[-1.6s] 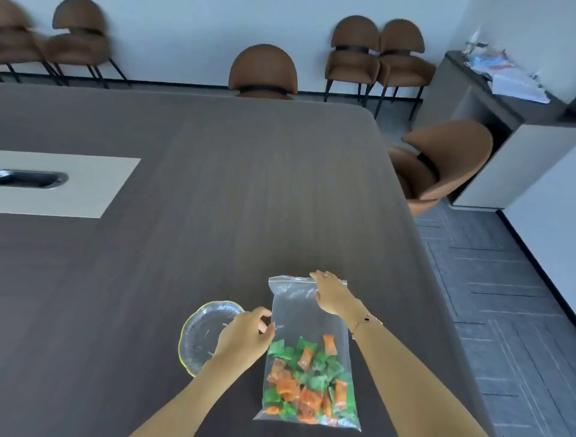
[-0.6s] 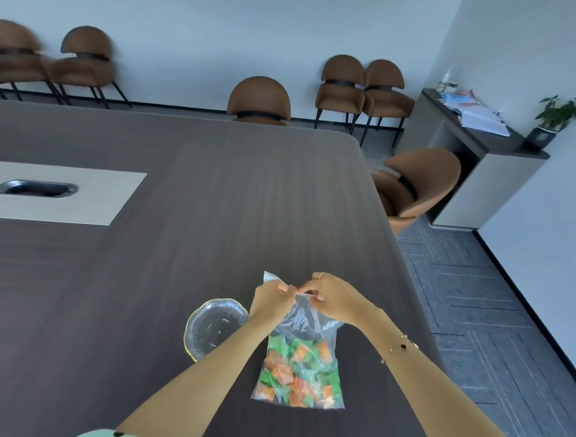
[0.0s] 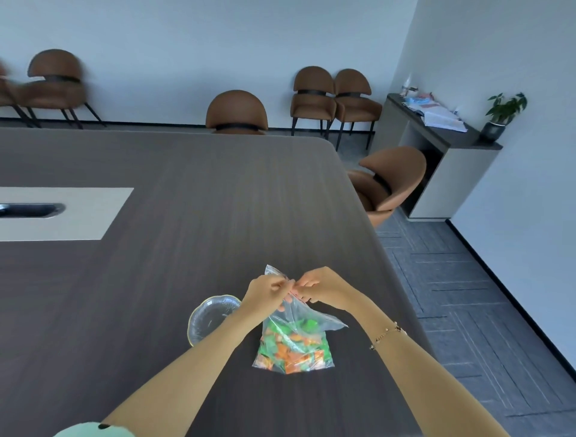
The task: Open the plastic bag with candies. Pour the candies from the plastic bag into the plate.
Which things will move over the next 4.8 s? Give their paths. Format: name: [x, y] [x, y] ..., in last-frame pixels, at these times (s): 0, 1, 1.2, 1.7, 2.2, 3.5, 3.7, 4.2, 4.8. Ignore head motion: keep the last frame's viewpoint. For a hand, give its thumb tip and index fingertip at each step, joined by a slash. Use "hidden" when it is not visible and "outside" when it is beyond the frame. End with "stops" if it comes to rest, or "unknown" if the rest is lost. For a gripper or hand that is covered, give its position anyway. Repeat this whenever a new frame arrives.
clear plastic zip bag: [294, 329] [292, 333] [292, 334] [291, 335] [289, 335] [278, 325] [268, 314] [239, 299] [226, 319]
green and orange wrapped candies: [292, 347] [291, 351] [291, 350] [291, 354] [291, 356] [287, 353] [277, 342] [253, 342] [235, 356]
left hand: [291, 280]/[290, 296] [285, 293]/[286, 313] [288, 298]/[288, 315] [278, 304]/[271, 321] [255, 322]/[248, 332] [234, 303]/[247, 316] [239, 324]/[247, 302] [254, 359]/[252, 331] [235, 357]/[235, 335]
right hand: [294, 287]/[295, 295] [287, 297]/[286, 303] [290, 300]/[289, 305] [285, 313]/[291, 298] [288, 321]/[297, 306] [300, 300]/[302, 308] [291, 290]/[293, 302] [266, 260]/[254, 264] [217, 329]/[225, 323]

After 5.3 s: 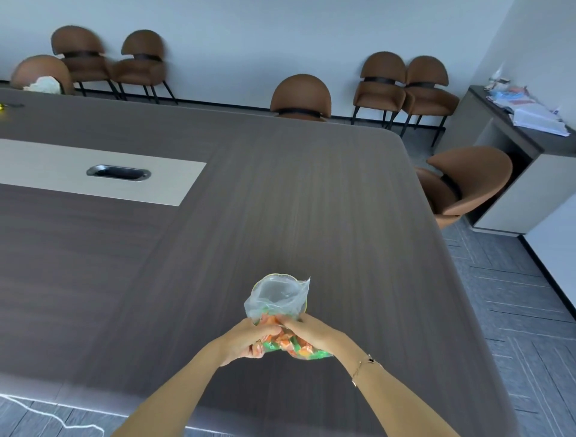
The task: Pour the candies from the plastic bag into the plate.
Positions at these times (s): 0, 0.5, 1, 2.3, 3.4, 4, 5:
clear plastic zip bag: [281, 315] [280, 316] [279, 316] [283, 308] [281, 304] [281, 299] [279, 284]
green and orange wrapped candies: [287, 338] [284, 336] [282, 333] [286, 319] [283, 309] [278, 308] [277, 300]
left hand: [283, 332]/[284, 329] [279, 332]/[280, 329] [286, 339]/[282, 332] [262, 316]/[266, 308] [263, 306]/[261, 288] [254, 287]/[256, 287] [249, 264]/[248, 276]
right hand: [271, 315]/[274, 322] [277, 314]/[282, 322] [279, 315]/[284, 321] [270, 309]/[279, 309] [295, 319]/[296, 296] [304, 280]/[302, 284] [301, 261]/[302, 263]

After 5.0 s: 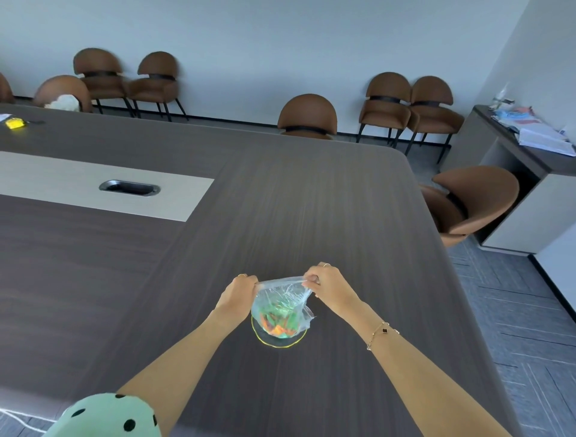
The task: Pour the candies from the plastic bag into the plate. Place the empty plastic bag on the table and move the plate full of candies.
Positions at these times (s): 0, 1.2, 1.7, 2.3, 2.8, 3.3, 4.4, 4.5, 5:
clear plastic zip bag: [283, 305] [283, 290] [285, 289] [257, 235] [227, 301] [227, 311] [214, 310] stops
gold-rimmed glass plate: [279, 323] [279, 323] [279, 323] [279, 323] [279, 323] [279, 323] [282, 319] [282, 318] [297, 257]
green and orange wrapped candies: [280, 319] [282, 319] [280, 320] [280, 320] [280, 320] [280, 320] [282, 320] [282, 319] [297, 257]
left hand: [253, 284]/[252, 295] [258, 263]/[252, 275] [265, 253]/[259, 266] [221, 227]/[225, 207] [167, 350]/[189, 306] [182, 342]/[192, 316] [255, 322]/[259, 306] [257, 321]/[262, 308] [266, 257]/[279, 252]
right hand: [305, 282]/[305, 284] [317, 254]/[314, 260] [321, 245]/[317, 251] [284, 216]/[282, 219] [237, 338]/[226, 321] [227, 347]/[223, 329] [309, 327]/[306, 318] [310, 327]/[308, 318] [322, 262]/[321, 257]

